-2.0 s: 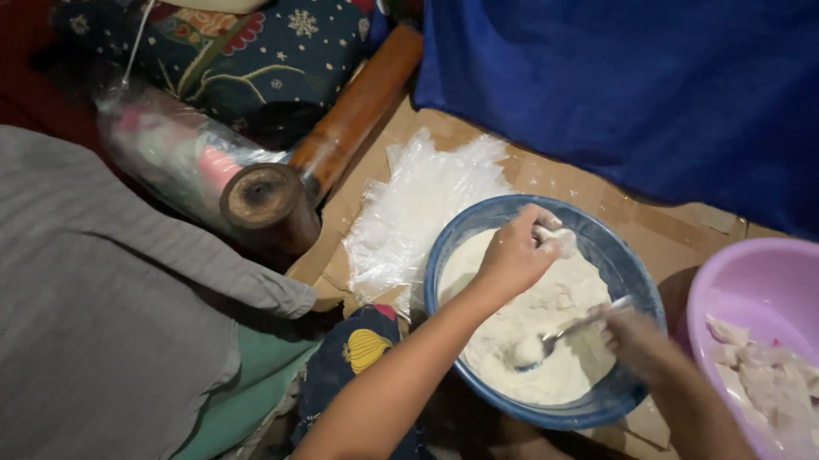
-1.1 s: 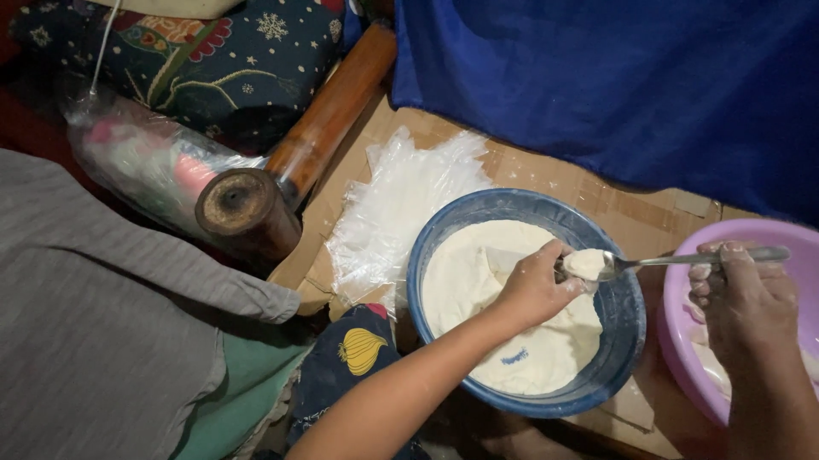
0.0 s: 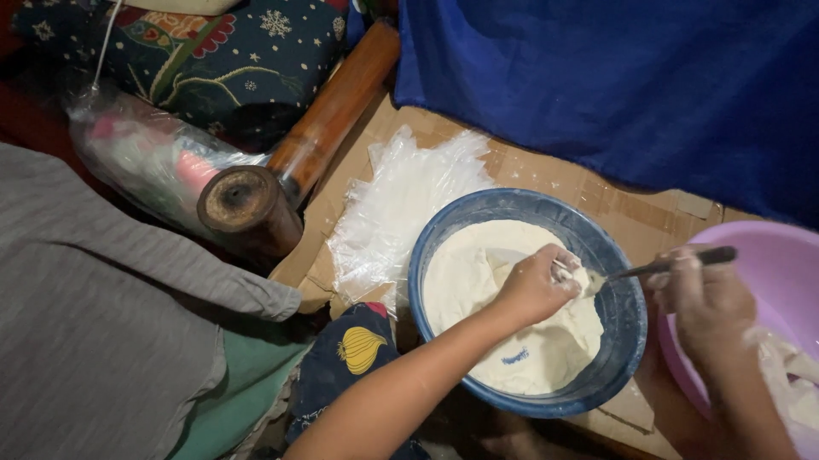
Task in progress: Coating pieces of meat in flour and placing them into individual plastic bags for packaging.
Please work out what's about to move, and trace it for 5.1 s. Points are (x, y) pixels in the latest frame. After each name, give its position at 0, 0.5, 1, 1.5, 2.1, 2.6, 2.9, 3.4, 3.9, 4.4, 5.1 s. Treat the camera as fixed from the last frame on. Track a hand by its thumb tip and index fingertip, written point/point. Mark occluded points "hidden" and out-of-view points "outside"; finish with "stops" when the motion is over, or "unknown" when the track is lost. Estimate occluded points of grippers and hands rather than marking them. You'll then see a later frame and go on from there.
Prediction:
metal spoon: (640, 270) (660, 265) (579, 288) (707, 256) (686, 265) (649, 272) (624, 294) (618, 290) (633, 284) (659, 282) (610, 296)
narrow clear plastic bag: (567, 275) (548, 264) (542, 265) (563, 243) (563, 255) (568, 272) (583, 305) (564, 294) (563, 285) (550, 262) (554, 242)
left hand: (572, 289)/(573, 269) (556, 277)/(554, 257) (552, 232)/(552, 203) (568, 253)/(560, 227) (571, 265)/(569, 245) (574, 287)/(575, 264) (579, 318)/(576, 296) (566, 302)/(566, 280) (564, 294)/(562, 271) (555, 272)/(553, 252) (553, 235)/(557, 212)
right hand: (685, 255)/(664, 263) (702, 260)/(691, 263) (610, 286)/(597, 281) (786, 278)/(773, 252) (761, 266)/(744, 260) (706, 256)/(684, 264) (641, 286)/(648, 284) (648, 314)/(635, 284) (650, 292)/(658, 286) (720, 259)/(698, 270) (657, 277)/(634, 289)

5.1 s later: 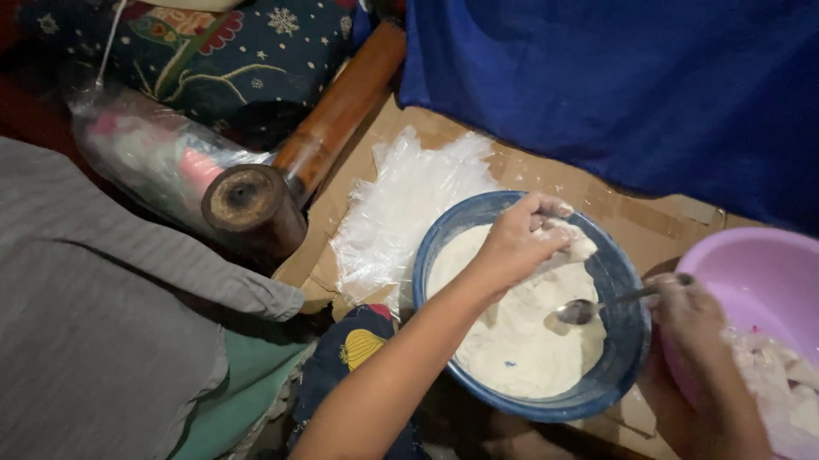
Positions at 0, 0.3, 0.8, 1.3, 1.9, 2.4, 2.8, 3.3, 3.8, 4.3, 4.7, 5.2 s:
metal spoon: (618, 300) (570, 311) (561, 323) (716, 263) (685, 272) (678, 243) (584, 293) (720, 243) (695, 275) (677, 272) (627, 259) (639, 257)
narrow clear plastic bag: (566, 247) (558, 252) (556, 238) (579, 258) (591, 269) (581, 254) (578, 250) (582, 262) (579, 270) (575, 272) (587, 279) (578, 265)
left hand: (565, 240)/(569, 216) (560, 246)/(566, 225) (554, 238)/(561, 217) (585, 261)/(581, 236) (592, 282)/(591, 255) (584, 258)/(580, 233) (583, 256)/(582, 230) (583, 263)/(580, 243) (585, 273)/(581, 255) (586, 286)/(585, 265) (589, 290)/(585, 261) (579, 271)/(572, 243)
right hand: (667, 282)/(643, 294) (612, 296)/(598, 294) (591, 305)/(579, 305) outside/(804, 254) (793, 260)/(760, 261) (744, 211)/(740, 206) (623, 284)/(612, 284) (803, 256)/(793, 237) (784, 271)/(759, 262) (753, 252)/(720, 264) (646, 234)/(667, 236) (697, 218)/(707, 223)

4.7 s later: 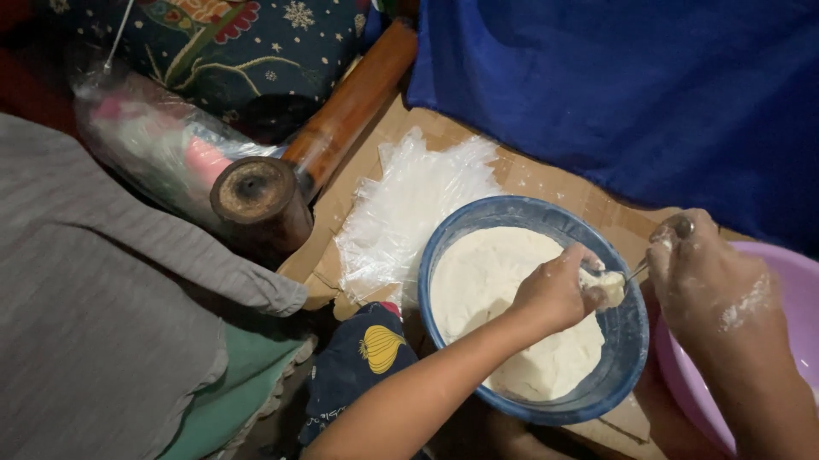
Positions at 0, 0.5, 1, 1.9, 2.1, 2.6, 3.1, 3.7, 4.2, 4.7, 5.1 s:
metal spoon: (640, 267) (645, 266) (624, 285) (660, 281) (624, 282) (655, 278) (620, 284) (552, 323) (547, 341) stops
narrow clear plastic bag: (594, 285) (586, 271) (581, 273) (587, 280) (581, 277) (582, 280) (576, 268) (574, 266) (576, 276) (640, 302) (594, 290)
left hand: (596, 295)/(592, 267) (588, 276)/(581, 249) (587, 281)/(580, 256) (592, 294)/(588, 264) (586, 288)/(583, 262) (585, 289)/(581, 262) (581, 268)/(573, 241) (573, 266)/(570, 235) (584, 274)/(580, 246) (506, 300)/(503, 292) (575, 320)/(584, 270)
right hand: (659, 243)/(678, 246) (709, 230)/(717, 235) (664, 268)/(667, 264) (731, 275)/(719, 272) (675, 287)/(679, 277) (714, 278)/(707, 263) (684, 257)/(681, 268) (603, 326)/(589, 303) (551, 328)/(571, 273) (658, 284)/(654, 277) (594, 291)/(591, 286)

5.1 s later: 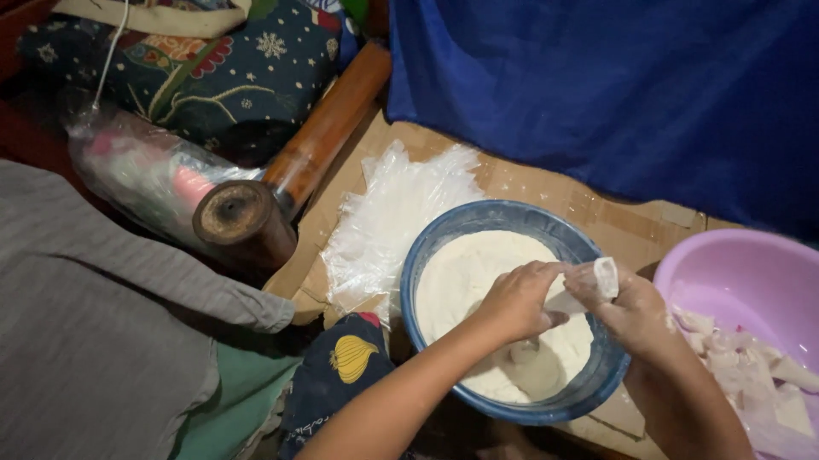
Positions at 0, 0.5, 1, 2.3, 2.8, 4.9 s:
narrow clear plastic bag: (577, 289) (568, 291) (569, 292) (589, 303) (556, 298) (572, 287)
left hand: (561, 319)/(567, 269) (539, 312)/(551, 305) (545, 306)/(553, 306) (559, 291)/(573, 287) (551, 276)/(559, 270) (561, 284)/(561, 287)
right hand: (576, 289)/(574, 285) (570, 289)/(596, 270) (586, 292)/(591, 286) (571, 297)/(560, 298) (573, 284)/(573, 277) (593, 280)/(596, 273)

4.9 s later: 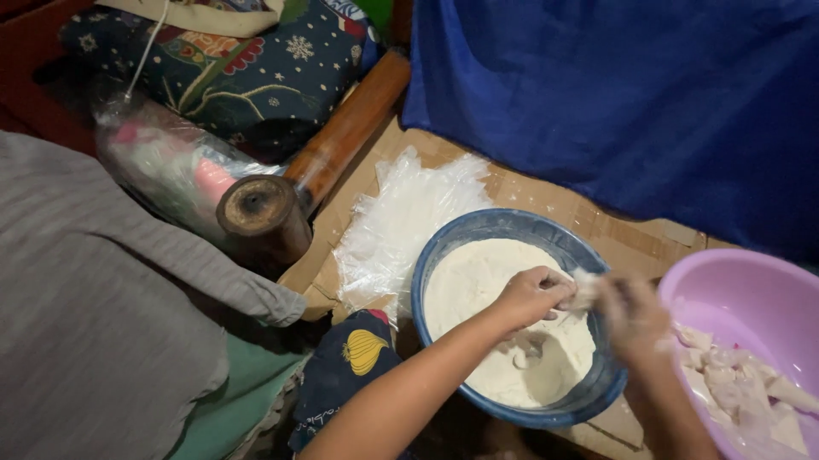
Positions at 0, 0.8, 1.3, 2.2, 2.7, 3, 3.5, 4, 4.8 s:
narrow clear plastic bag: hidden hidden hidden hidden (378, 244) (371, 224) (453, 239) (578, 261) (581, 252)
left hand: (570, 289)/(570, 292) (395, 270)/(394, 240) (384, 253)/(384, 244) (373, 245)/(381, 242) (378, 247)/(383, 243) (365, 244)/(371, 241) (490, 217)/(491, 215) (543, 231)/(543, 228) (506, 226)/(504, 217)

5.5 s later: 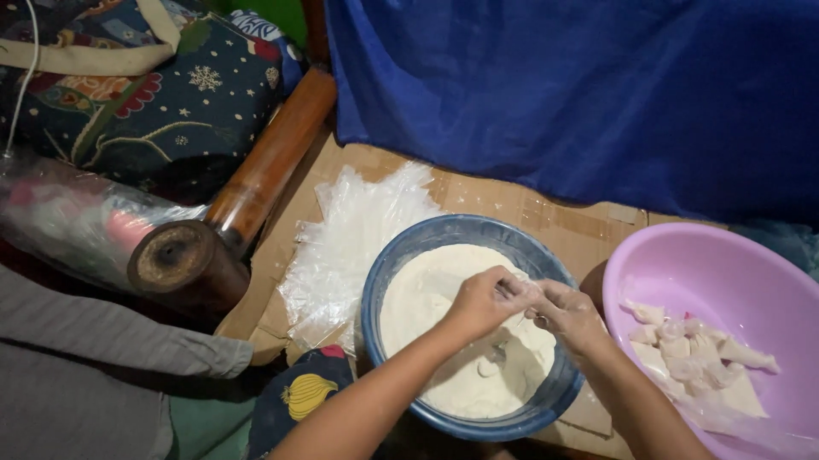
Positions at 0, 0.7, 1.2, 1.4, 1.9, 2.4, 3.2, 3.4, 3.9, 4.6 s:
narrow clear plastic bag: (522, 291) (527, 293) (498, 264) (523, 281) (523, 278) (521, 273) (524, 283) (521, 278) (525, 296) (504, 269)
left hand: (532, 304)/(522, 294) (544, 291)/(531, 289) (519, 291)/(520, 285) (522, 289)/(525, 287) (523, 286)/(520, 284) (520, 283)/(516, 283) (529, 304)/(517, 292) (518, 305)/(519, 290) (513, 302)/(519, 286) (528, 288)/(529, 301)
right hand: (524, 294)/(523, 290) (530, 280)/(529, 301) (543, 277)/(546, 296) (529, 291)/(537, 282) (515, 297)/(524, 280) (538, 280)/(543, 273) (526, 306)/(535, 297) (531, 304)/(536, 290) (513, 314)/(520, 306) (536, 312)/(546, 293)

